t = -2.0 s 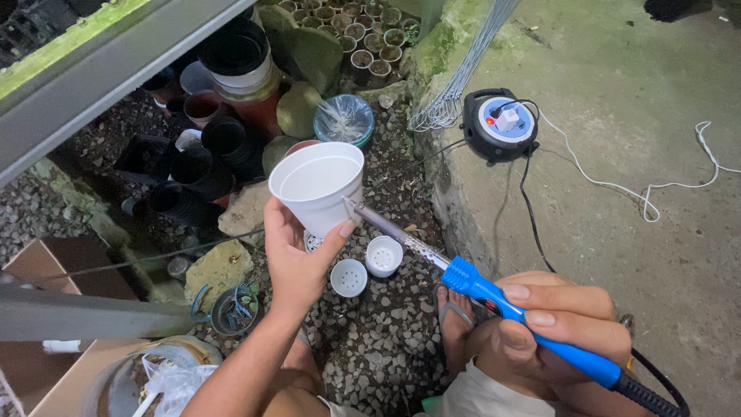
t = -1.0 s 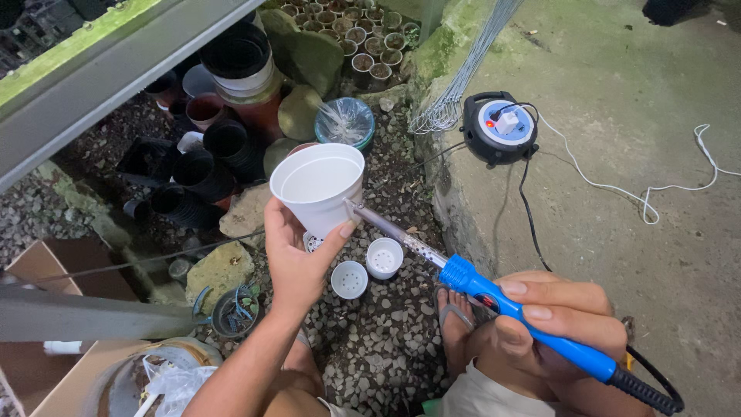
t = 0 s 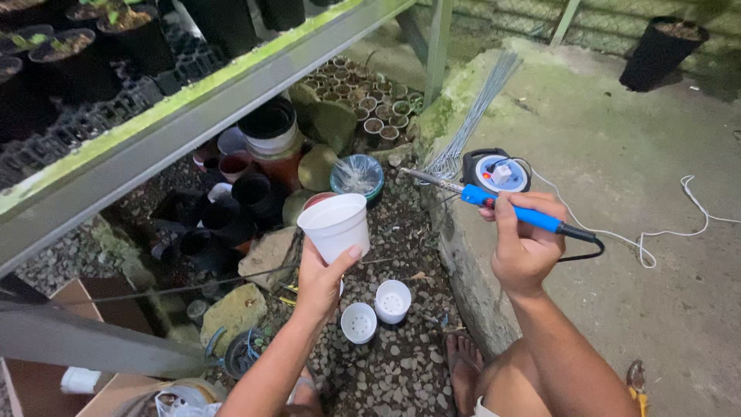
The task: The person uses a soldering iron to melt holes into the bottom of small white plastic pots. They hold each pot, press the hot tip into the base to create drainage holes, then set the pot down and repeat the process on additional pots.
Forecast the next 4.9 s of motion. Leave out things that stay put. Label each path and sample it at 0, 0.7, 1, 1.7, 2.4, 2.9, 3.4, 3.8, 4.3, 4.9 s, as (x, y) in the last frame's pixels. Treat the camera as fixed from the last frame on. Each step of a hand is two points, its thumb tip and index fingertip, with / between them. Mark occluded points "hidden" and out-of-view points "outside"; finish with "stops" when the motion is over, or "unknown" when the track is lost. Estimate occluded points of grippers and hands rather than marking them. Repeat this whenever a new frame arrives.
small white plastic pot: (336, 227) (341, 229) (348, 237) (353, 240) (346, 248) (356, 237) (337, 226) stops
blue-handled soldering iron: (489, 200) (495, 200) (500, 233) (436, 295) (527, 205) (477, 286) (465, 326) (461, 317) stops
left hand: (355, 250)/(331, 210) (354, 267)/(334, 215) (351, 280)/(339, 228) (347, 280)/(342, 228) (358, 294)/(342, 232) (365, 280)/(343, 220) (353, 258)/(325, 223) stops
right hand: (502, 203)/(521, 199) (508, 210)/(528, 205) (514, 253)/(538, 244) (442, 319)/(469, 309) (543, 218)/(564, 219) (500, 314)/(528, 302) (480, 354)/(514, 348) (474, 343)/(506, 337) stops

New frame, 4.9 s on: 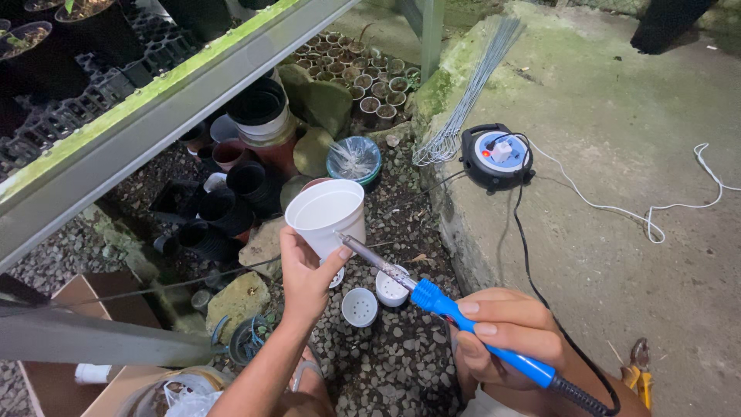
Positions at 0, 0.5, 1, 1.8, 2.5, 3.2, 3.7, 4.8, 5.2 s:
small white plastic pot: (328, 217) (327, 217) (328, 216) (319, 212) (314, 218) (340, 224) (347, 232) (351, 250) (358, 253)
blue-handled soldering iron: (447, 308) (445, 307) (446, 302) (504, 284) (502, 185) (507, 178) (524, 175) (494, 191) (440, 202)
left hand: (347, 250)/(314, 220) (346, 249)/(313, 222) (350, 246)/(317, 219) (334, 237)/(309, 212) (320, 237)/(317, 202) (354, 263)/(328, 210) (365, 273)/(340, 218) (378, 296)/(348, 237) (383, 296)/(365, 243)
right hand: (466, 334)/(494, 329) (462, 334)/(492, 327) (460, 324)/(489, 318) (528, 302)/(559, 297) (521, 181)/(536, 181) (534, 174)/(543, 174) (564, 172)/(565, 170) (534, 184)/(531, 181) (475, 192)/(471, 189)

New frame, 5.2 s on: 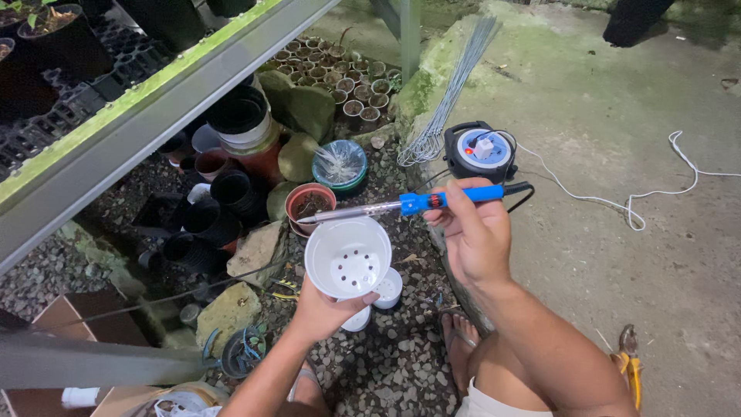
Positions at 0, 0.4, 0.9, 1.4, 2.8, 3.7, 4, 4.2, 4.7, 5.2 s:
small white plastic pot: (347, 257) (348, 263) (321, 235) (313, 233) (311, 231) (310, 231) (309, 230) (309, 230) (314, 227) (324, 248)
blue-handled soldering iron: (425, 202) (414, 208) (489, 253) (443, 304) (435, 302) (431, 301) (431, 299) (431, 298) (519, 189) (446, 175)
left hand: (374, 299)/(353, 246) (371, 307)/(352, 252) (351, 264)/(314, 224) (337, 254)/(302, 218) (342, 253)/(299, 212) (338, 253)/(296, 212) (340, 253)/(297, 220) (340, 254)/(298, 220) (334, 249)/(307, 215) (357, 285)/(322, 230)
right hand: (459, 190)/(455, 187) (449, 194)/(444, 190) (527, 263)/(545, 253) (459, 324)/(490, 310) (451, 324)/(477, 311) (444, 324)/(467, 312) (443, 320)/(468, 309) (447, 320)/(471, 308) (544, 195)/(565, 197) (459, 170)/(467, 169)

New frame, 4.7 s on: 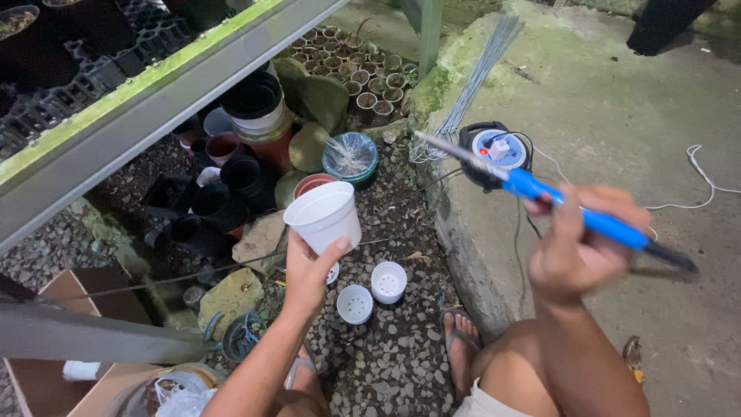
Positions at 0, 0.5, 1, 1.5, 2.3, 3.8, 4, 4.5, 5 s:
small white plastic pot: (325, 218) (334, 239) (352, 290) (343, 269) (344, 273) (341, 273) (337, 255) (339, 258) (324, 239)
blue-handled soldering iron: (540, 192) (461, 174) stops
left hand: (344, 240)/(318, 205) (365, 278)/(333, 220) (368, 330)/(350, 245) (373, 305)/(319, 234) (370, 320)/(322, 237) (360, 279)/(300, 243) (354, 283)/(299, 231) (372, 285)/(315, 233) (361, 275)/(313, 227)
right hand: (564, 200)/(586, 203) (474, 170)/(482, 169) stops

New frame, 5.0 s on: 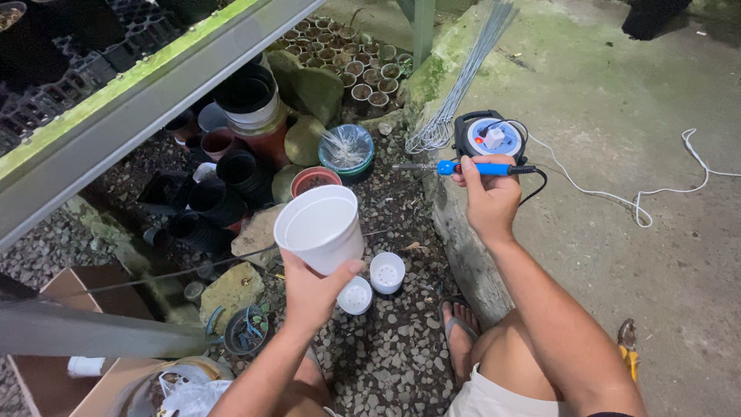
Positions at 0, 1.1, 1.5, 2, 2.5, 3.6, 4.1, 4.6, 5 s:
small white plastic pot: (321, 229) (336, 245) (336, 243) (328, 230) (329, 229) (321, 234) (296, 246) (359, 229) (285, 221)
blue-handled soldering iron: (455, 168) (455, 168) (455, 167) (455, 168) (455, 169) (453, 169) (453, 169) (441, 173) (401, 200)
left hand: (358, 264)/(310, 218) (370, 279)/(304, 227) (368, 274)/(300, 226) (364, 268)/(303, 222) (363, 266)/(304, 220) (301, 258)/(324, 215) (251, 248)/(328, 220) (371, 265)/(328, 213) (315, 247)/(258, 214)
right hand: (467, 162)/(476, 160) (468, 162)/(477, 161) (467, 162)/(476, 162) (468, 163)/(477, 161) (467, 163)/(476, 161) (465, 163)/(473, 161) (465, 162)/(473, 161) (448, 165)/(456, 164) (399, 196)/(410, 192)

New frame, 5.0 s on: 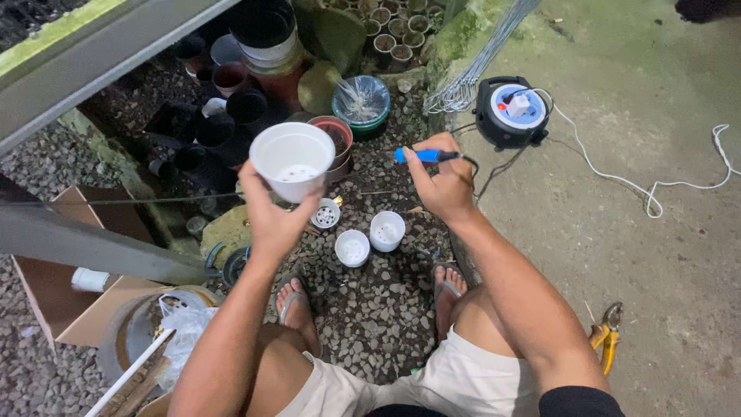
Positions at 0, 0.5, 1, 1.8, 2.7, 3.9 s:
small white plastic pot: (292, 161) (223, 159) (124, 282) (206, 403) hidden hidden
blue-handled soldering iron: (411, 155) (434, 142) (439, 115) (441, 128) (270, 51) (274, 72)
left hand: (318, 192)/(265, 151) (264, 187)/(206, 157) (195, 312)/(102, 286) (229, 373)/(173, 400) (321, 239)/(306, 210) (313, 205)/(302, 194)
right hand: (410, 151)/(421, 148) (453, 120)/(453, 124) (458, 96)/(450, 101) (453, 111)/(454, 109) (267, 48)/(272, 41) (278, 66)/(288, 66)

